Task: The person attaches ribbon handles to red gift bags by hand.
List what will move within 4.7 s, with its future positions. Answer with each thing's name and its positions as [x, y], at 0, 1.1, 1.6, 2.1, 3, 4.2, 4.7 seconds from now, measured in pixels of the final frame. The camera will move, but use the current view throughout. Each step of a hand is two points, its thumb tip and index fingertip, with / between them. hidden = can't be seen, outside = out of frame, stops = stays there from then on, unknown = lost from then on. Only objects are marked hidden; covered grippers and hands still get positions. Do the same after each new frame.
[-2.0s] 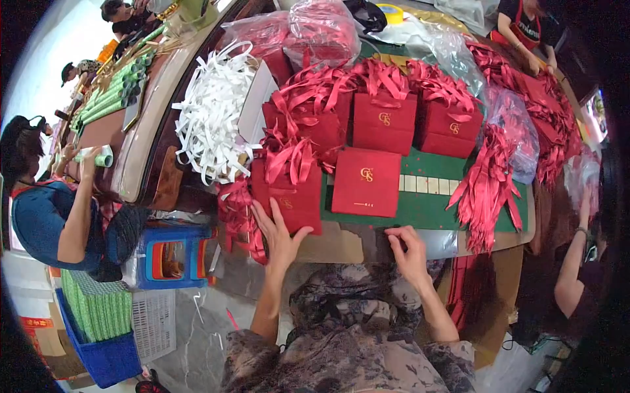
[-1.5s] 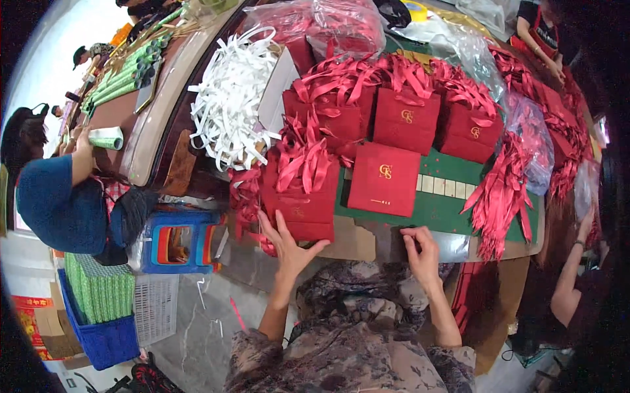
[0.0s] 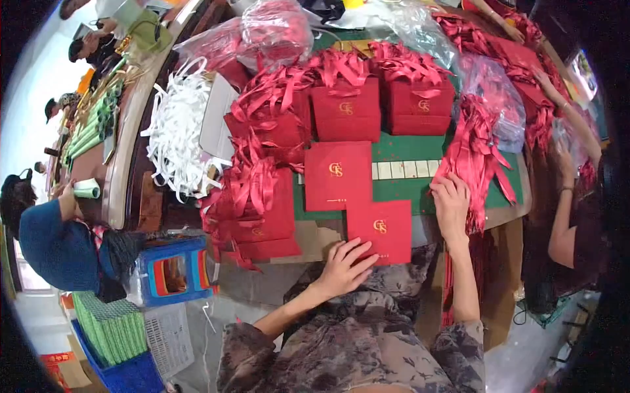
red gift bag with gold logo: [379, 232] [380, 232] [385, 235] [387, 234] [393, 246] [396, 224] [396, 224]
red satin ribbon: hidden [429, 195] [430, 193] [431, 194] [433, 181] [431, 211] [424, 219]
left hand: [367, 269]/[376, 256] [389, 223]/[387, 206] [389, 220]/[392, 209] [384, 219]/[389, 210] [401, 235]/[403, 228] [433, 260]/[439, 232] [426, 253]/[427, 250]
right hand: [437, 194]/[435, 185] [398, 223]/[402, 217] [399, 221]/[403, 217] [398, 222]/[407, 214] [407, 206]/[408, 205] [428, 255]/[436, 242] [433, 253]/[434, 246]

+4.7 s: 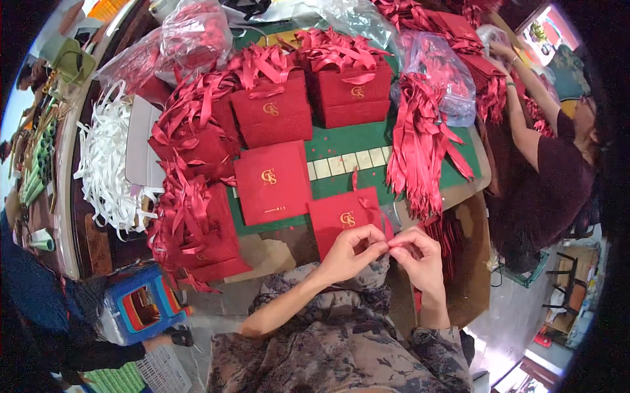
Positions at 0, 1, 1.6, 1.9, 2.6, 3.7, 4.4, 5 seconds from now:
red gift bag with gold logo: [346, 225] [350, 228] [355, 230] [355, 230] [355, 229] [360, 239] stops
red satin ribbon: [377, 214] [377, 211] [376, 213] [376, 215] [375, 208] [364, 255] [352, 248] [358, 241]
left hand: [384, 250]/[385, 246] [324, 212]/[325, 200] [327, 220]/[328, 205] [326, 220]/[327, 208] [331, 217]/[333, 211] [344, 225]/[347, 223] [333, 218]/[340, 216] [353, 198]/[346, 190]
right hand: [392, 249]/[391, 242] [338, 217]/[344, 214] [341, 220]/[345, 215] [341, 222]/[345, 218] [340, 224]/[348, 222] [363, 212]/[363, 209] [350, 201]/[353, 202] [380, 194]/[390, 199]

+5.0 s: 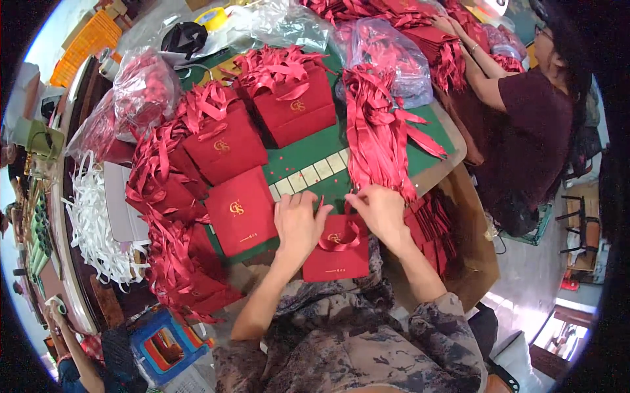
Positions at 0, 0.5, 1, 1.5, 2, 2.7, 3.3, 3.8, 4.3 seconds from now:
red gift bag with gold logo: [336, 248] [334, 245] [337, 246] [337, 241] [342, 243] [317, 254] [309, 250] [322, 239] [339, 231]
red satin ribbon: [342, 247] [342, 251] [344, 253] [343, 247] [353, 191] [329, 203] [304, 209] [306, 203] [306, 203]
left hand: [324, 208]/[314, 203] [327, 208]/[323, 205] [333, 212]/[332, 211] [335, 213]/[329, 204] [331, 260]/[320, 229] [309, 271]/[300, 239] [321, 284]/[325, 252] [358, 269]/[352, 237] [348, 220]/[334, 195]
right hand: [349, 197]/[362, 199] [344, 204]/[344, 197] [341, 209]/[340, 206] [346, 199]/[343, 199] [368, 150]/[363, 151] [345, 174]/[346, 164] [331, 216]/[324, 208] [366, 197]/[362, 191] [383, 210]/[381, 206]

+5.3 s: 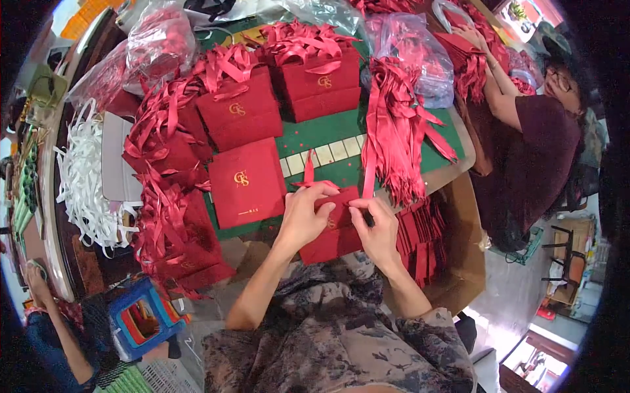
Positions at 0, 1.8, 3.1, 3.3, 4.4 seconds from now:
red gift bag with gold logo: [330, 226] [335, 230] [328, 217] [338, 212] [329, 222]
red satin ribbon: [370, 177] [354, 203] [397, 226] [392, 222] [364, 202]
left hand: [331, 204]/[332, 191] [345, 217]/[345, 213] [334, 192]/[331, 185] [347, 191]/[343, 181] [358, 231]/[357, 223]
right hand: [353, 210]/[356, 204] [345, 203]/[340, 201] [438, 246]/[439, 247] [430, 248]/[435, 247] [371, 234]/[372, 226]

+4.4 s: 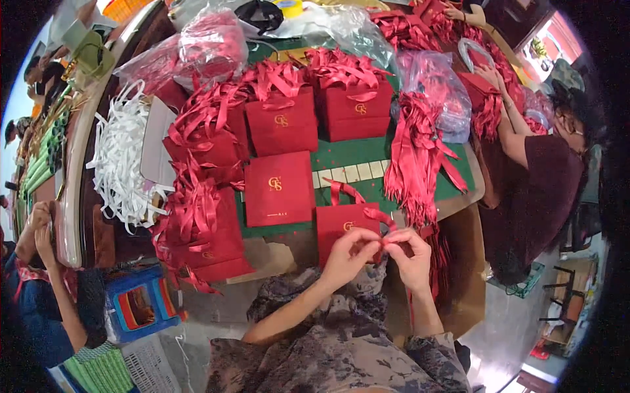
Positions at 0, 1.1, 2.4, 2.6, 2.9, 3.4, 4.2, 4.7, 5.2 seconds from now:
red gift bag with gold logo: [348, 234] [357, 242] stops
red satin ribbon: [382, 218] [389, 224] [376, 226] [367, 241] [370, 245] [368, 243] [366, 244] [360, 247] [360, 245]
left hand: [374, 244]/[373, 237] [333, 225]/[336, 220] [342, 234]/[343, 226] [345, 236]/[351, 229] [346, 235]/[352, 230] [342, 225]/[343, 219] [350, 211]/[350, 197] [353, 209]/[349, 206] [354, 211]/[351, 207]
right hand: [385, 248]/[388, 240] [347, 232]/[351, 228] [362, 220]/[366, 218] [358, 225]/[362, 222] [357, 228]/[357, 224] [367, 189]/[365, 192] [367, 207]/[372, 204] [364, 208]/[362, 202] [362, 207]/[360, 203]

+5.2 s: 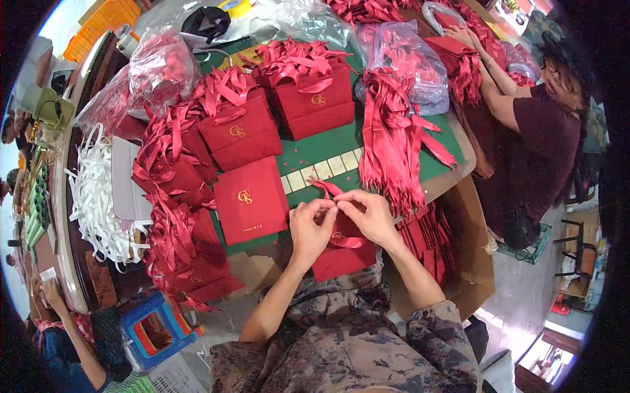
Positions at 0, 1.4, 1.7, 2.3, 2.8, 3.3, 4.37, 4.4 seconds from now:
red gift bag with gold logo: [342, 245] [335, 261] [293, 261] [199, 264] [193, 254] stops
red gift bag with gold logo: [251, 200] [251, 200] [251, 200] [251, 200] [251, 200] [254, 199] [327, 241] [327, 242]
red satin ribbon: [327, 187] [345, 189] [290, 204] hidden hidden hidden hidden hidden
red satin ribbon: [346, 243] [349, 221] [300, 227] hidden hidden hidden hidden hidden
left hand: [333, 208]/[330, 205] [332, 270]/[314, 242] [297, 274]/[270, 249] [254, 283]/[197, 294] [241, 272]/[183, 278] [246, 279]/[186, 291] [327, 278]/[329, 256] [328, 279]/[330, 257]
right hand: [341, 204]/[339, 198] [365, 169]/[360, 165] [322, 239]/[315, 218] [229, 272]/[234, 258] [237, 266]/[239, 253] [293, 227]/[279, 210] [382, 207]/[383, 188] [381, 209]/[382, 190]

